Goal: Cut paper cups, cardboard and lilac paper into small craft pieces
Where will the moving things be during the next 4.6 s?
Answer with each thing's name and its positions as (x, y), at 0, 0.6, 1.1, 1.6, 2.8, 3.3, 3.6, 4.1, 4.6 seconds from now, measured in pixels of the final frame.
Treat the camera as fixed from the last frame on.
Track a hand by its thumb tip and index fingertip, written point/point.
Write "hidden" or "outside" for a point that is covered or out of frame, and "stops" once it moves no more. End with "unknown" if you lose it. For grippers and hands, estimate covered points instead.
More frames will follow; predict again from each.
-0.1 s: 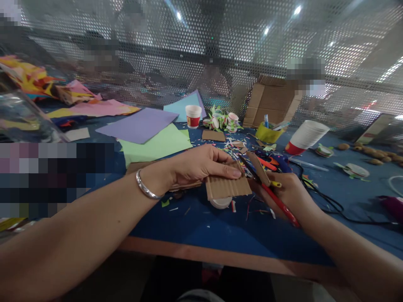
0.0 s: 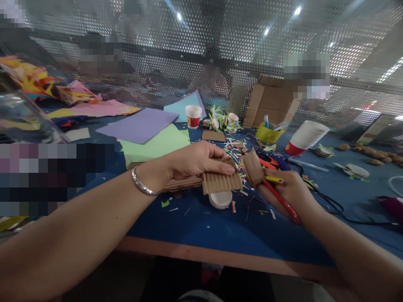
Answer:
red and yellow scissors: (271, 186) (264, 177) (266, 177) (270, 171) (270, 169) (266, 173) (259, 180) stops
corrugated cardboard rectangle: (222, 180) (184, 153) stops
small rounded cardboard piece: (253, 167) (238, 198) (236, 173) (234, 149) (236, 149) (232, 144) (234, 151) (231, 152) (230, 154)
left hand: (236, 172)/(231, 174) (242, 203)/(239, 189) (243, 197)/(240, 200) (239, 156)/(236, 151) (239, 155)/(230, 152) (238, 154)/(233, 147) (244, 158)/(237, 156) (243, 161)/(236, 158) (242, 162)/(232, 163)
right hand: (253, 181)/(258, 188) (244, 174)/(260, 183) (247, 173)/(258, 182) (248, 174)/(256, 179) (252, 179)/(255, 176) (254, 185)/(245, 181) (240, 193)/(244, 182) (239, 190)/(247, 185) (238, 190)/(247, 184)

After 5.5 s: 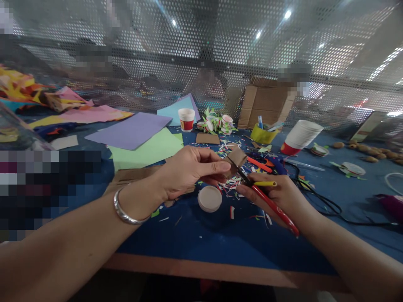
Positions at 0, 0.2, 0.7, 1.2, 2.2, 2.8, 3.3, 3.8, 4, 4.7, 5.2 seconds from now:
red and yellow scissors: (259, 191) (259, 191) (256, 192) (255, 192) (262, 181) (257, 183) (255, 185) (253, 188) (255, 189) (264, 177) (260, 181)
small rounded cardboard piece: (229, 169) (230, 169) (230, 174) (233, 178) (225, 167) (225, 158) (229, 166) (231, 168) (232, 171) (229, 161) (229, 158)
small squarish cardboard piece: (237, 156) (238, 156) (237, 160) (242, 165) (210, 132) stops
left hand: (235, 168)/(228, 172) (235, 166)/(231, 175) (237, 172)/(229, 179) (240, 175)/(231, 181) (236, 166)/(230, 164) (237, 160)/(226, 161) (239, 162)/(229, 161) (239, 166)/(231, 163) (241, 169)/(232, 165) (246, 164)/(230, 173) (241, 161)/(235, 170)
right hand: (236, 191)/(248, 196) (235, 191)/(250, 197) (234, 192)/(242, 196) (234, 192)/(240, 194) (237, 187)/(247, 187) (234, 203)/(242, 181) (231, 198)/(241, 184) (231, 200)/(240, 187) (233, 194)/(241, 187) (241, 178)/(262, 186) (240, 200)/(245, 185)

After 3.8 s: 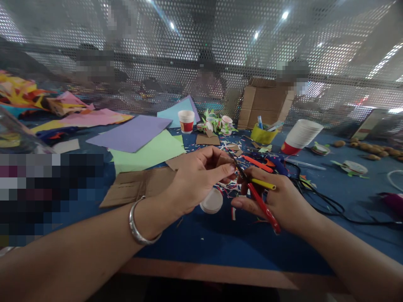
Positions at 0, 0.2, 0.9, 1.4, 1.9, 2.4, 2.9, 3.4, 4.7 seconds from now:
red and yellow scissors: (254, 189) (256, 190) (265, 178) (261, 182) (258, 188) (261, 190) (262, 187) (269, 180) (259, 187)
small rounded cardboard piece: (231, 169) (233, 172) (229, 162) (229, 159) (230, 160) (232, 167) (234, 168) (234, 171) (231, 167)
left hand: (240, 167)/(231, 164) (241, 170)/(233, 167) (246, 165)/(231, 174) (241, 162)/(235, 171) (240, 162)/(236, 166) (243, 170)/(236, 177) (247, 171)/(238, 179) (246, 180)/(238, 180) (241, 170)/(236, 179)
right hand: (232, 202)/(241, 187) (234, 195)/(242, 188) (242, 179)/(263, 187) (241, 201)/(246, 186) (243, 214)/(243, 188) (238, 197)/(247, 192) (239, 187)/(255, 195) (240, 180)/(244, 179) (238, 199)/(243, 187)

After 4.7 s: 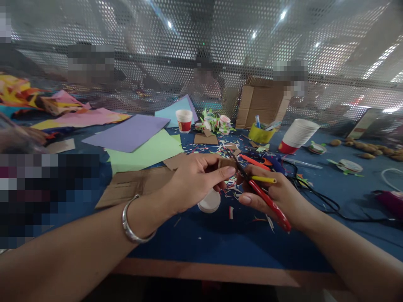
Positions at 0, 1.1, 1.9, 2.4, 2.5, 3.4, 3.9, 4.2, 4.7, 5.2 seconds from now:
small rounded cardboard piece: (228, 166) (227, 164) (222, 157) (225, 162) (228, 166) (226, 163) (226, 166) (227, 171) stops
left hand: (238, 170)/(233, 178) (238, 166)/(232, 173) (232, 155)/(232, 161) (236, 162)/(230, 176) (239, 165)/(231, 180) (235, 162)/(229, 169) (235, 167)/(231, 173) (235, 171)/(232, 178) stops
right hand: (235, 198)/(240, 187) (234, 192)/(251, 194) (236, 184)/(248, 188) (234, 194)/(246, 188) (234, 196)/(245, 189) (239, 185)/(254, 190) (235, 196)/(246, 188) (234, 195)/(241, 188) (237, 192)/(247, 194) (239, 187)/(248, 191)

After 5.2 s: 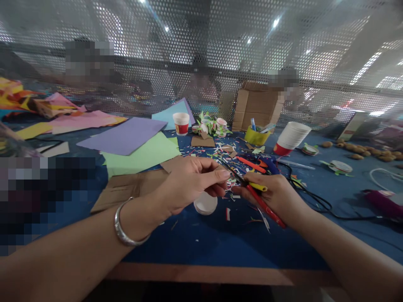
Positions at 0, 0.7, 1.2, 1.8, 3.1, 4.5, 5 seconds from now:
red and yellow scissors: (253, 190) (259, 187) (260, 185) (259, 183) (264, 173) (260, 176) (256, 181)
small rounded cardboard piece: (222, 173) (224, 205) (219, 214) stops
small squarish cardboard piece: (204, 135) (204, 135) (204, 135) hidden hidden (228, 167) (225, 161)
left hand: (232, 174)/(228, 183) (235, 207)/(234, 209) (221, 192)/(230, 197) (205, 154)/(212, 154) (234, 182)/(244, 187) (235, 168)/(224, 168) (230, 164)/(220, 163)
right hand: (236, 188)/(244, 193) (236, 184)/(253, 188) (237, 184)/(250, 187) (239, 180)/(249, 183) (239, 173)/(254, 182) (236, 185)/(244, 185) (235, 197)/(243, 188)

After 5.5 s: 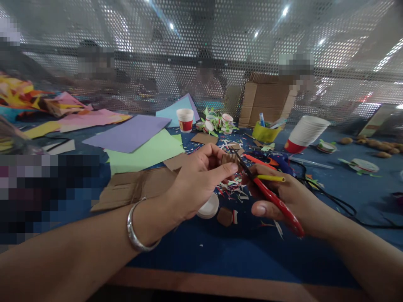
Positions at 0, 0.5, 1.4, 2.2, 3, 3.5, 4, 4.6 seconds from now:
left hand: (239, 165)/(226, 164) (245, 170)/(229, 169) (239, 161)/(237, 163) (241, 169)/(243, 173) (244, 165)/(240, 173) (237, 162)/(230, 174) (242, 172)/(236, 182) (250, 168)/(233, 176)
right hand: (247, 207)/(247, 189) (241, 195)/(260, 199) (244, 188)/(254, 189) (246, 195)/(254, 193) (244, 185)/(261, 193) (244, 193)/(252, 193) (244, 195)/(256, 198) (245, 189)/(263, 197)

